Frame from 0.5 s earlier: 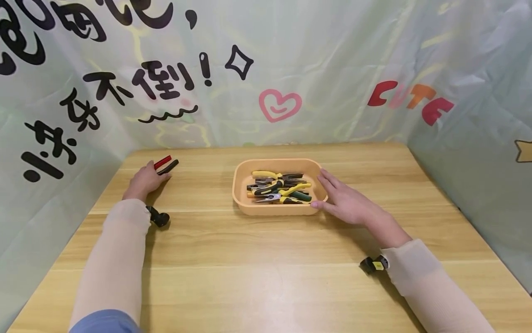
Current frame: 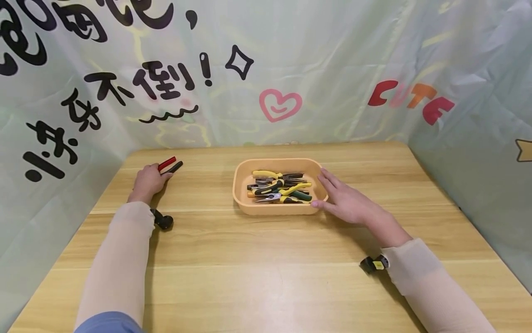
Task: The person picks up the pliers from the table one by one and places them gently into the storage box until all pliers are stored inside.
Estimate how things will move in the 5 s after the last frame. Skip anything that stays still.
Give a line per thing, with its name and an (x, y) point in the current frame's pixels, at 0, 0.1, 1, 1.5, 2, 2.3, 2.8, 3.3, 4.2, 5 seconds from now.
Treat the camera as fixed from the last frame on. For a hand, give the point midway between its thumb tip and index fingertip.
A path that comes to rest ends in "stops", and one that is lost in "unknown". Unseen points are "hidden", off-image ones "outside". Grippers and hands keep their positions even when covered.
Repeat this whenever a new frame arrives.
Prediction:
red and black handled pliers: (165, 168) (165, 169) (181, 170) (187, 168) (197, 168) (203, 167) (210, 166) (217, 165) (235, 165) (255, 166)
left hand: (167, 171) (168, 172) (184, 172) (191, 169) (203, 169) (208, 168) (216, 166) (222, 165) (242, 165) (262, 167)

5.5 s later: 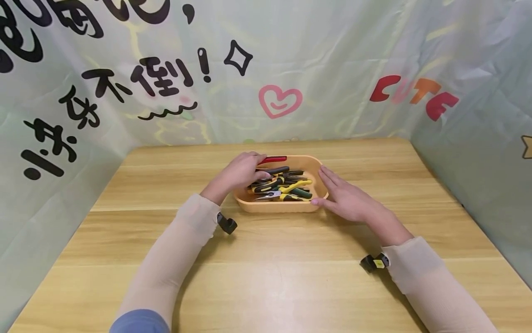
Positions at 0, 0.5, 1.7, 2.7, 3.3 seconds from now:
red and black handled pliers: (266, 165) (276, 166) (282, 173) stops
left hand: (273, 165) (283, 168) (286, 170) (263, 172) unknown

